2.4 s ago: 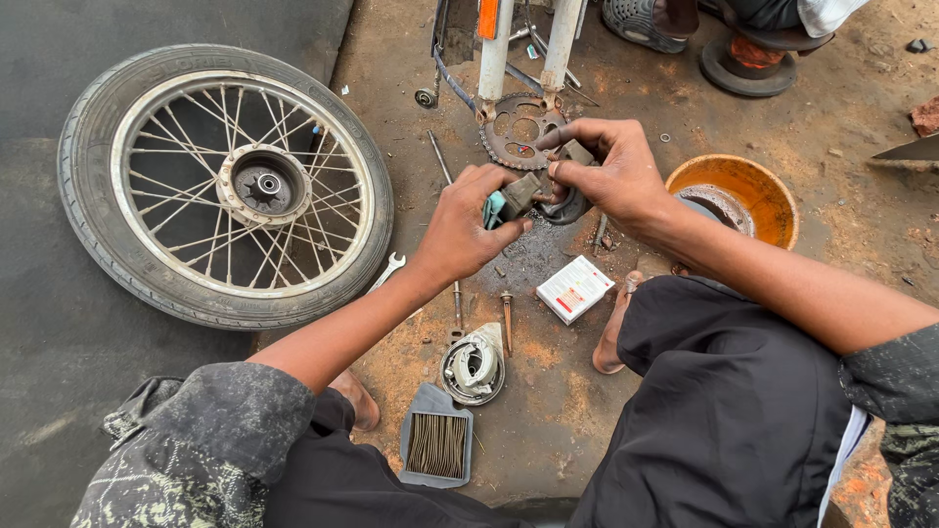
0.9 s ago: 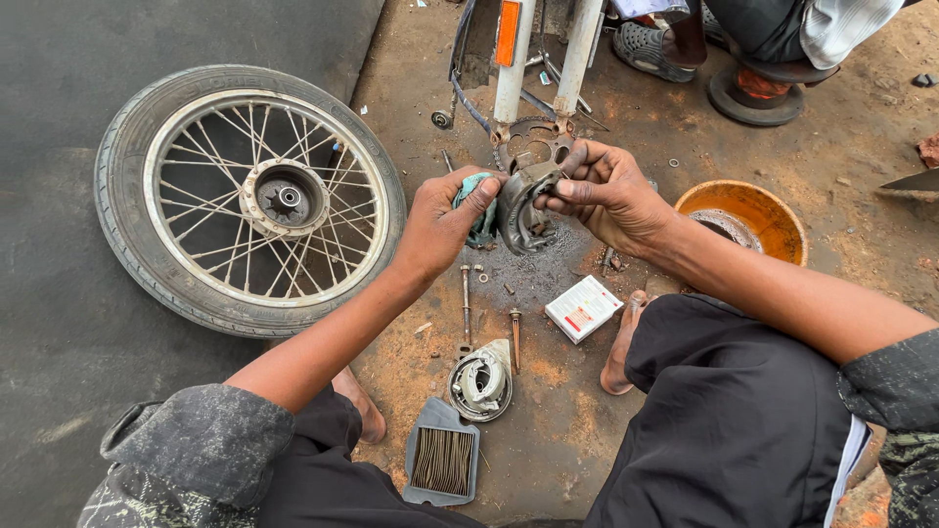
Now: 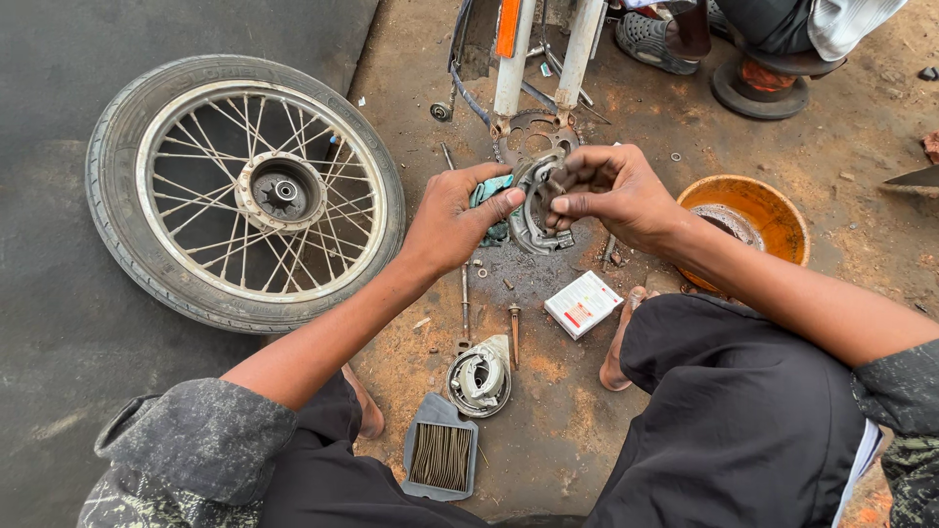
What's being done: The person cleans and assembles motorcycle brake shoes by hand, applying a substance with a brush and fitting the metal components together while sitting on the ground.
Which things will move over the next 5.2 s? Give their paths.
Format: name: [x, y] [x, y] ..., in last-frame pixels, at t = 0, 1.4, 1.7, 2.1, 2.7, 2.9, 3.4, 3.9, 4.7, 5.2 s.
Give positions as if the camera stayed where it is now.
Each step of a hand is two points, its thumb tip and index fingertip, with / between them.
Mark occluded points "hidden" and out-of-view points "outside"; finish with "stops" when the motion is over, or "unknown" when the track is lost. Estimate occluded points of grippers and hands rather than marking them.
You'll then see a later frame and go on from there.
teal cloth rag: [491, 202] [499, 177] [494, 167] [508, 177] [505, 168] [502, 165] [503, 161] [511, 160] [521, 170] [510, 158]
left hand: [521, 196]/[514, 182] [512, 175]/[508, 186] [508, 165]/[501, 183] [525, 178]/[530, 171] [522, 165]/[522, 170] [522, 160]/[524, 160] [522, 157]/[509, 171] [529, 155]/[509, 174] [539, 170]/[530, 184] [528, 154]/[514, 173]
right hand: [561, 204]/[555, 186] [563, 193]/[556, 180] [553, 179]/[558, 164] [574, 203]/[564, 197] [571, 181]/[571, 189] [576, 168]/[561, 197] [568, 167]/[575, 210] [560, 189]/[588, 190] [568, 163]/[576, 150] [574, 175]/[588, 160]

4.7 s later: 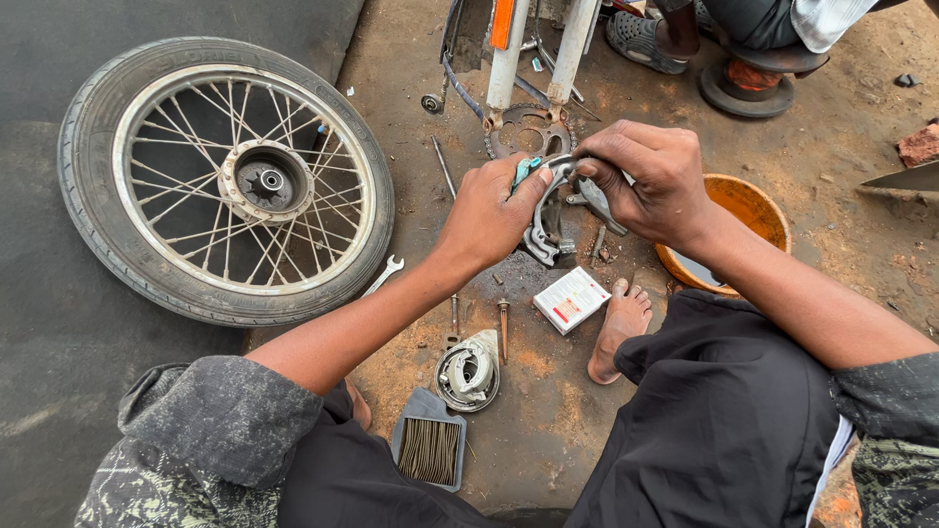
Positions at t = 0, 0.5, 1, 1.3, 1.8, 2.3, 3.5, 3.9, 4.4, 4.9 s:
worn dark brake shoe: [538, 217] [533, 199] [533, 199] [534, 198] [534, 194] [528, 190] [510, 208] [514, 213] [516, 211] [522, 210]
worn dark brake shoe: [556, 217] [549, 202] [558, 185] [558, 188] [561, 178] [553, 175] [552, 187] stops
teal cloth rag: [525, 170] [514, 157] [517, 169] [517, 181] [516, 186] [509, 174] [490, 182] [496, 187] [504, 174] [507, 169]
small metal spring: [562, 161] [574, 167] hidden hidden hidden hidden hidden hidden [550, 194] [553, 186]
left hand: [544, 170]/[533, 185] [534, 154]/[517, 173] [540, 165]/[526, 161] [538, 177]/[524, 170] [532, 163]/[522, 171] [526, 153]/[522, 159] [510, 163]/[517, 159] [516, 166]/[518, 160] [527, 168]/[519, 156] [531, 164]/[521, 154]
right hand: [574, 165]/[583, 152] [580, 177]/[595, 163] [573, 175]/[569, 206] [557, 197]/[584, 214] [563, 184]/[570, 177] [551, 183]/[558, 172] [553, 205]/[561, 181] [559, 202]/[562, 187] [553, 209]/[568, 199] [558, 196]/[570, 191]

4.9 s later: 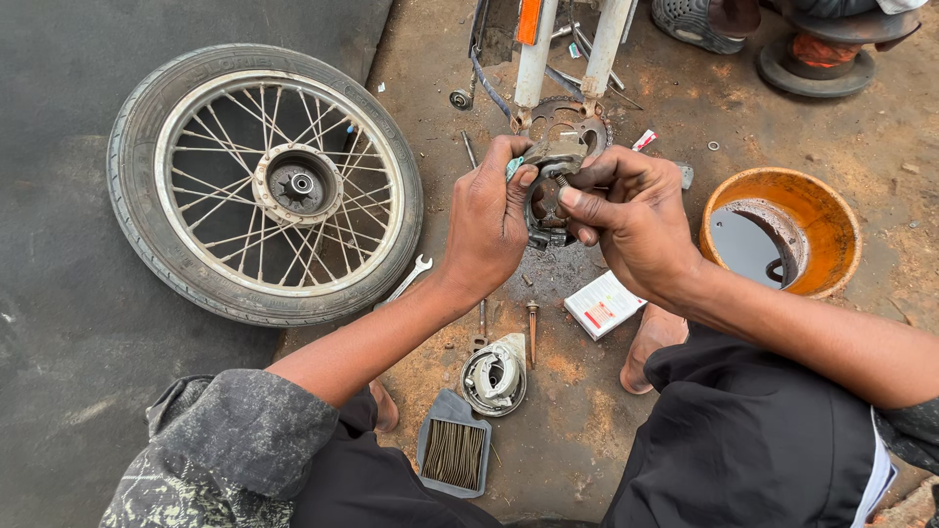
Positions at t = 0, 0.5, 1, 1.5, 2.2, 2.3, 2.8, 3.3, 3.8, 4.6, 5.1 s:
worn dark brake shoe: [531, 210] [532, 206] [533, 205] [537, 213] [537, 199] [538, 189] [545, 183] [537, 193] [536, 191] [535, 200] [538, 206]
worn dark brake shoe: [566, 188] [578, 194] [570, 180] [580, 190] [573, 175] [573, 169] [565, 183] [562, 196] [562, 191] [567, 193] [572, 190]
teal cloth rag: [515, 169] [515, 163] [517, 169] [519, 167] [515, 155] [515, 149] [519, 149] [511, 158] [512, 156] [511, 156] [526, 159]
left hand: [537, 163]/[531, 152] [532, 158]/[537, 160] [537, 163]/[533, 149] [538, 161]/[531, 155] [536, 144]/[534, 145] [534, 137]/[527, 138] [534, 137]/[524, 148] [527, 149]/[524, 167] [528, 147]/[521, 162] [522, 150]/[523, 174] [544, 153]/[536, 165]
right hand: [570, 194]/[583, 188] [570, 194]/[586, 188] [588, 190]/[595, 186] [571, 199]/[591, 191] [558, 187]/[567, 165] [548, 188]/[574, 165] [563, 182]/[588, 182] [571, 181]/[597, 187] [559, 181]/[589, 179] [588, 153]/[597, 160] [561, 222]/[551, 213]

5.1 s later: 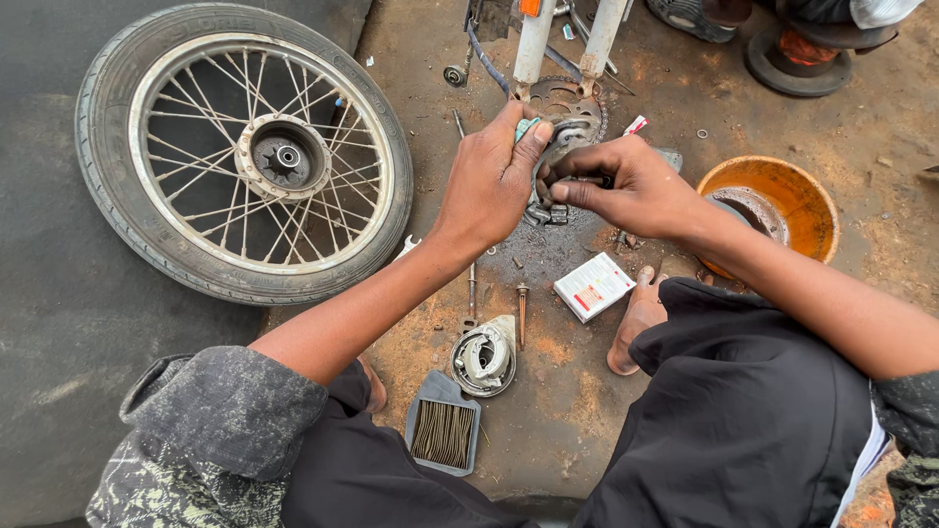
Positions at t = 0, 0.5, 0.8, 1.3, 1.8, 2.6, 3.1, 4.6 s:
worn dark brake shoe: [536, 179] [541, 167] [541, 155] [545, 177] [571, 229] [558, 194] [554, 245] [561, 236]
worn dark brake shoe: [569, 164] [589, 161] [612, 144] [615, 141] [615, 159] [633, 157] [609, 167] [589, 184]
teal cloth rag: [525, 129] [521, 132] [513, 138] [524, 135] [537, 234] [530, 192] [554, 218] [544, 226]
left hand: [545, 122]/[535, 137] [539, 116]/[544, 121] [527, 104]/[527, 101] [567, 127]/[540, 86] [585, 233]/[581, 213] [566, 175]/[550, 119] [591, 233]/[587, 212] [568, 216]/[553, 181]
right hand: [558, 196]/[547, 188] [582, 179]/[579, 199] [593, 170]/[594, 179] [589, 168]/[595, 174] [608, 151]/[614, 179] [629, 128]/[619, 180] [600, 149]/[619, 174] [579, 171]/[582, 191]

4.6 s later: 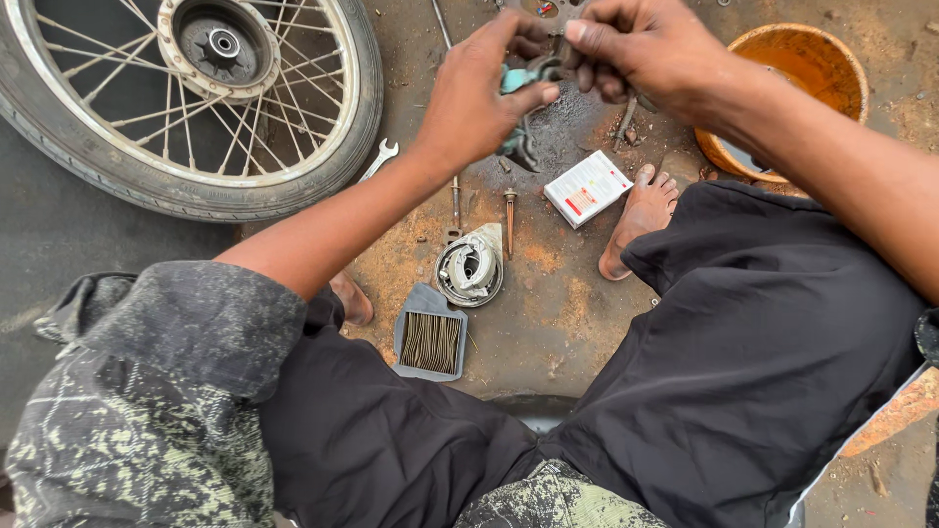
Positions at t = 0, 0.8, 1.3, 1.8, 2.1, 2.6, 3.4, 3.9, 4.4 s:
worn dark brake shoe: [528, 114] [412, 219] stops
worn dark brake shoe: [575, 44] [525, 96] stops
teal cloth rag: [515, 103] [392, 240] [437, 292] [390, 278] stops
new silver brake shoe: [458, 268] [458, 268] [458, 268] [458, 268] [462, 218] [423, 171] [432, 169] [423, 169] [420, 184]
new silver brake shoe: [483, 263] [483, 263] [483, 263] [483, 263] [483, 263] [447, 194] [463, 189] [458, 190] [458, 204]
left hand: [552, 93]/[536, 45] [419, 221]/[405, 209] [450, 247]/[443, 238] [471, 236]/[455, 229] [471, 232]/[453, 227] [447, 173]/[438, 165] [467, 172]/[467, 160] [471, 172]/[472, 163] [468, 179]/[470, 171]
right hand: [570, 30]/[573, 60] [581, 119]/[570, 108] [594, 117]/[584, 109] [545, 167]/[548, 155] [485, 221]/[516, 229] [484, 222]/[501, 221] [491, 175]/[490, 160] [491, 172]/[496, 163] [482, 185]/[481, 176]

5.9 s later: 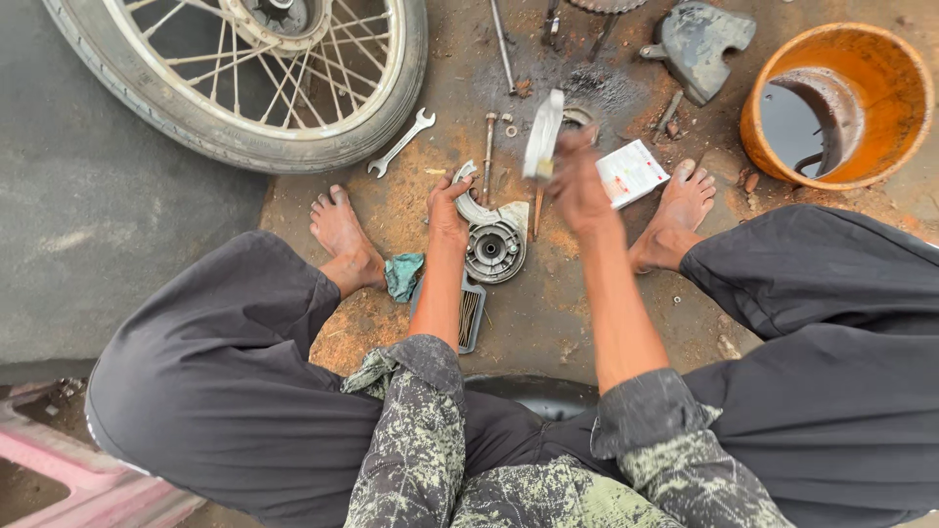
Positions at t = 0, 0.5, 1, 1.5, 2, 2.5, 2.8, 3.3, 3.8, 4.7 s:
new silver brake shoe: [467, 198] [480, 170] [480, 165] [480, 167] [472, 167] [487, 173] [484, 177] [483, 178] [490, 167] [490, 173]
new silver brake shoe: [544, 135] [517, 169] [517, 164] [513, 166] [510, 169] [532, 172] [530, 176] [528, 171] stops
left hand: [468, 181]/[464, 169] [486, 164]/[478, 148] [491, 159]/[482, 144] [492, 161]/[483, 147] [487, 156]/[476, 145] [502, 151]/[505, 139] [497, 150]/[503, 141] [494, 150]/[493, 143] [498, 154]/[490, 148] [500, 165]/[497, 159]
right hand: [587, 126]/[556, 144] [524, 165]/[519, 164] [519, 173]/[514, 157] [512, 181]/[511, 158] [508, 185]/[509, 159] [520, 161]/[524, 156] [519, 162]/[524, 160] [521, 160]/[531, 158] [518, 166]/[538, 160] [522, 174]/[532, 176]

